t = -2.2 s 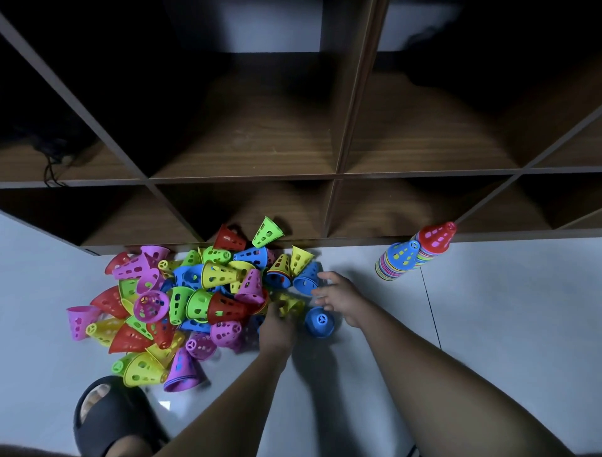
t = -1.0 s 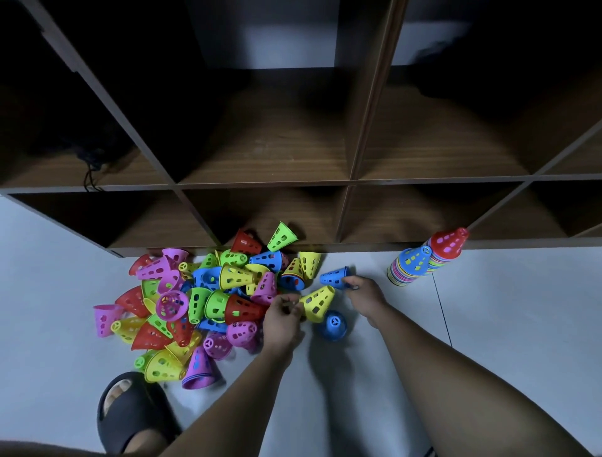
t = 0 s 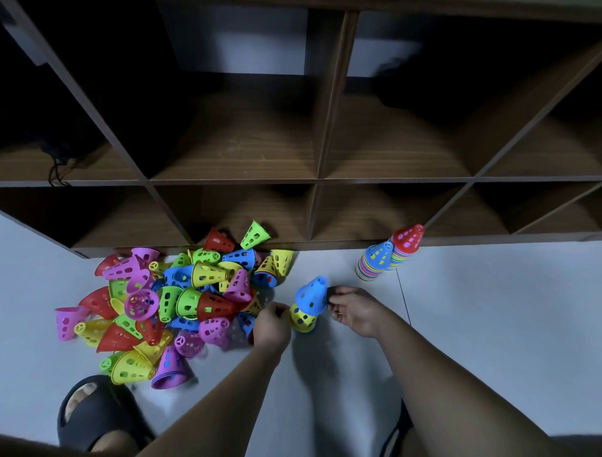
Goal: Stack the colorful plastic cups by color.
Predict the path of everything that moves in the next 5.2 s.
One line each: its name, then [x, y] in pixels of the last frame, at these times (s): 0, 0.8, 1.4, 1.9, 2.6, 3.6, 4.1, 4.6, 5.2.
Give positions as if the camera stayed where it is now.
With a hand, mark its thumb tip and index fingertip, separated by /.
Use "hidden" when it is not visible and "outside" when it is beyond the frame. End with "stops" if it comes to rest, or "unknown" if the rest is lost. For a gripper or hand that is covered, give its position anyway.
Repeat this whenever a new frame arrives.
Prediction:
blue plastic cup: [312, 296] [305, 308] [305, 308] [305, 308] hidden hidden hidden hidden hidden
blue plastic cup: [264, 280] [264, 280] [268, 272] [272, 265] [299, 302] hidden hidden hidden hidden
yellow plastic cup: [281, 261] [281, 261] [279, 260] [296, 272] [335, 278] [305, 310] stops
yellow cup with red cup inside: [266, 268] [266, 268] [266, 262] [284, 260] [284, 260] [284, 260] [281, 258] [293, 262] [303, 268]
green plastic cup: [255, 236] [255, 236] [255, 236] [255, 236] [255, 236] [255, 236] [260, 234] [247, 222] [239, 221]
left hand: [284, 317]/[292, 316] [283, 297]/[287, 296] [274, 273]/[274, 269] [264, 276]/[265, 277] [277, 305]/[287, 300] [263, 253]/[262, 248] [259, 237]/[260, 232] [248, 236]/[244, 233] [225, 222]/[235, 210]
right hand: [329, 300]/[324, 294] [326, 293]/[318, 294] [295, 267]/[282, 264] [314, 271]/[304, 272] [335, 296]/[331, 285] [303, 280]/[301, 273] [286, 263]/[282, 255] [299, 268]/[296, 263] [311, 269]/[307, 264]

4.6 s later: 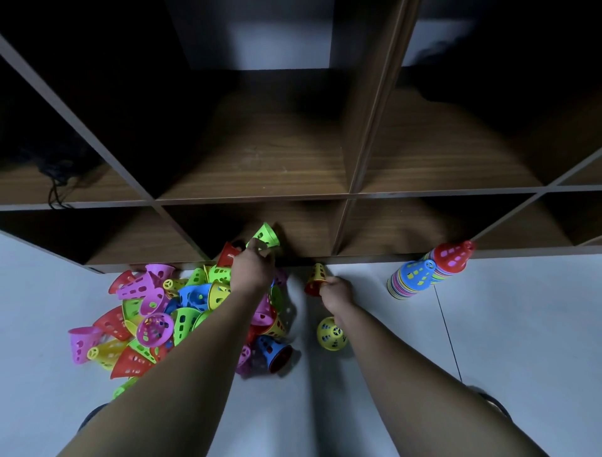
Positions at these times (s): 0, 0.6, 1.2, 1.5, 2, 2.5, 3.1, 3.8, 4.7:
yellow cup with red cup inside: [317, 280] [329, 288] [337, 288] [331, 308] [340, 340] [333, 348] hidden hidden hidden
green plastic cup: [266, 236] [258, 235] [270, 253] [282, 264] [320, 303] [335, 325] [331, 332] [331, 332] hidden
red plastic cup: [228, 255] [228, 255] [228, 255] [228, 255] [228, 255] [228, 255] [228, 255] [227, 258] [256, 274]
blue cup with red cup inside: [274, 353] [274, 353] [274, 353] [274, 353] [274, 353] [274, 353] [274, 353] [267, 352] [295, 343]
left hand: [268, 254]/[263, 249] [242, 238]/[253, 223] [250, 245]/[257, 248] [255, 271]/[263, 273] [295, 317]/[307, 317] [311, 329]/[319, 338] [247, 292]/[252, 301] [223, 270]/[227, 260] [237, 278]/[244, 279]
right hand: [325, 287]/[321, 281] [338, 288]/[334, 282] [349, 289]/[350, 288] [349, 314]/[349, 310] [359, 342]/[360, 338] [349, 345]/[354, 341] [318, 365]/[314, 368] [277, 358]/[274, 349] [315, 346]/[319, 342]

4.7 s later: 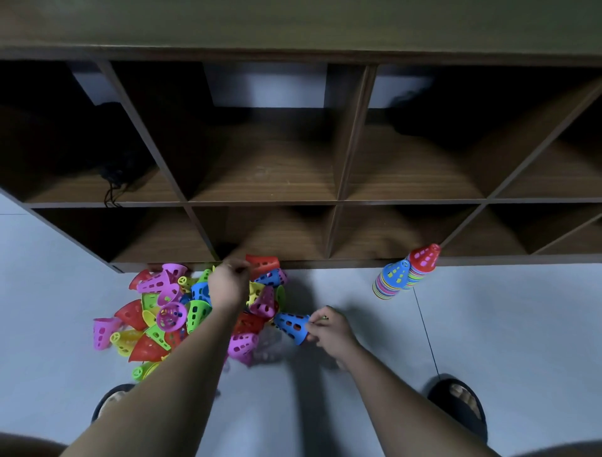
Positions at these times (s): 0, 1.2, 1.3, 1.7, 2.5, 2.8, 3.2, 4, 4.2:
red plastic cup: [262, 266] [324, 313] [322, 319] [322, 319] [322, 319] [322, 319] [322, 319] hidden hidden
blue cup with red cup inside: [293, 326] [325, 329] hidden hidden hidden hidden hidden hidden hidden
pink plastic cup: [264, 302] [264, 302] [264, 302] [264, 302] [264, 302] [267, 292] [301, 280] [324, 323] [324, 323]
red plastic cup: [248, 324] [248, 324] [248, 324] [248, 324] [247, 323] [248, 314] [267, 300] [318, 300] [321, 306]
left hand: [246, 270]/[252, 271] [302, 311]/[304, 307] [305, 315]/[305, 309] [270, 296]/[268, 299] [237, 319]/[233, 317] [229, 305]/[231, 307] [249, 291]/[254, 295] [295, 300]/[304, 308] [299, 309]/[306, 307]
right hand: [309, 329]/[312, 325] [332, 342]/[335, 338] [329, 344]/[331, 341] [306, 342]/[305, 341] [271, 317]/[271, 303] [275, 300]/[274, 299] [311, 293]/[313, 290] [339, 328]/[341, 326] [337, 339]/[336, 339]

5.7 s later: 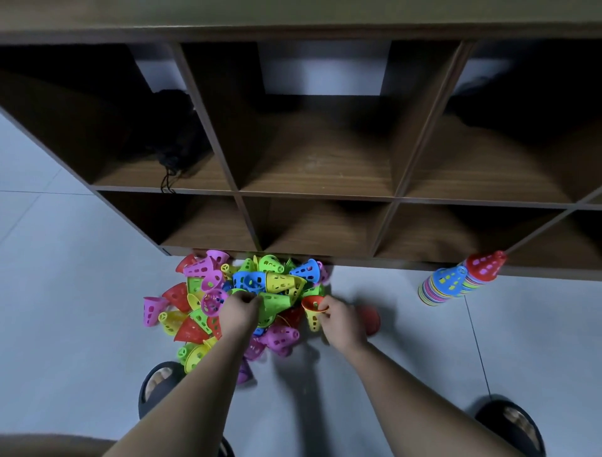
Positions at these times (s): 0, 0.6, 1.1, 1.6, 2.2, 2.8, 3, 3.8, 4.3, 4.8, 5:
yellow cup with red cup inside: [313, 312] [357, 304] [372, 326] hidden hidden hidden hidden hidden hidden hidden hidden
green plastic cup: [273, 306] [330, 293] [368, 309] [367, 320] [367, 320] [367, 320] [367, 320] hidden hidden hidden hidden
green plastic cup: [313, 291] [313, 291] [313, 291] [313, 291] [314, 293] [312, 295] [324, 289] [370, 324] hidden hidden hidden
yellow plastic cup: [279, 283] [279, 283] [279, 283] [279, 283] [279, 283] [282, 282] [290, 278] [370, 302] [367, 319] stops
left hand: [259, 297]/[258, 302] [306, 290]/[312, 295] [340, 307]/[349, 313] [322, 303]/[325, 305] [268, 286]/[267, 282] [266, 280]/[269, 280] [271, 278]/[270, 272] [347, 296]/[353, 294] [325, 310]/[329, 307] [257, 321]/[263, 316] [253, 327]/[256, 316]
right hand: [319, 313]/[319, 310] [371, 299]/[372, 310] [388, 323]/[385, 328] [356, 348]/[356, 351] [312, 310]/[312, 303] [325, 296]/[321, 295] [347, 290]/[341, 286] [391, 323]/[387, 319] [384, 289]/[380, 283] [300, 331]/[302, 323] [289, 339]/[293, 328]

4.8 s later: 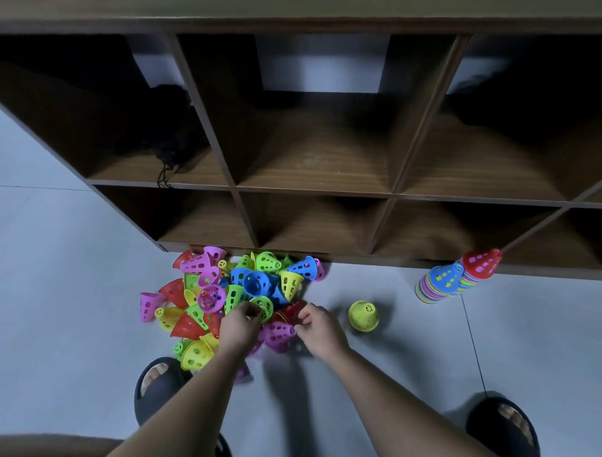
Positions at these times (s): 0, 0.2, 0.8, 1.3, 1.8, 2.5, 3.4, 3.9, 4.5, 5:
pink plastic cup: [277, 333] [277, 333] [282, 330] [320, 299] [364, 292] [308, 330] stops
red cup with yellow cup inside: [291, 312] [291, 312] [291, 312] [291, 312] [291, 312] [291, 312] [327, 326] [325, 326] [361, 306] [365, 317]
red cup with green cup inside: hidden hidden hidden hidden hidden hidden hidden [258, 303] [306, 287] [355, 292]
left hand: [253, 317]/[260, 312] [249, 324]/[253, 312] [250, 336]/[258, 326] [274, 318]/[270, 319] [275, 315]/[271, 314] [264, 305]/[261, 317] [258, 296]/[258, 311] [260, 306]/[264, 318] [290, 298]/[297, 300] [334, 297]/[343, 302]
right hand: [296, 327]/[298, 320] [286, 335]/[289, 325] [290, 327]/[295, 323] [331, 297]/[339, 295] [379, 293]/[385, 296] [361, 330]/[372, 341] [333, 337]/[322, 324] [337, 319]/[337, 319] [380, 310]/[379, 307] [381, 328]/[381, 324]

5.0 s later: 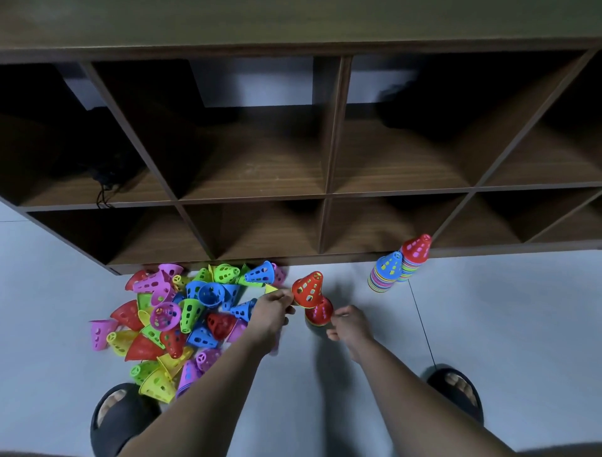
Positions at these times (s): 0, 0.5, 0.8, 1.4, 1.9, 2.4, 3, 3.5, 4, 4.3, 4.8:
pink plastic cup: [262, 330] [262, 330] [262, 330] [259, 338] [266, 312] [311, 299] [323, 309] hidden hidden hidden hidden
red cup with green cup inside: [308, 289] [319, 310] [319, 310] [319, 310] [319, 310] [319, 310] hidden hidden hidden hidden hidden
pink plastic cup: [238, 332] [238, 332] [240, 332] [245, 334] [249, 315] [269, 285] [317, 285] [321, 303] [319, 308] [337, 289] [367, 267]
left hand: [287, 296]/[296, 300] [290, 320]/[296, 318] [251, 325]/[254, 324] [238, 336]/[239, 330] [232, 316]/[237, 307] [249, 295]/[254, 290] [297, 294]/[305, 288] [297, 303]/[300, 298] [285, 313]/[290, 309] [284, 317]/[288, 313] [284, 316]/[287, 313]
right hand: [335, 319]/[335, 316] [322, 340]/[321, 340] [302, 342]/[296, 344] [269, 339]/[263, 337] [286, 302]/[283, 297] [334, 301]/[326, 297] [341, 309]/[339, 309] [327, 330]/[326, 331] [311, 347]/[305, 321] [316, 332]/[319, 302] [343, 304]/[349, 282]

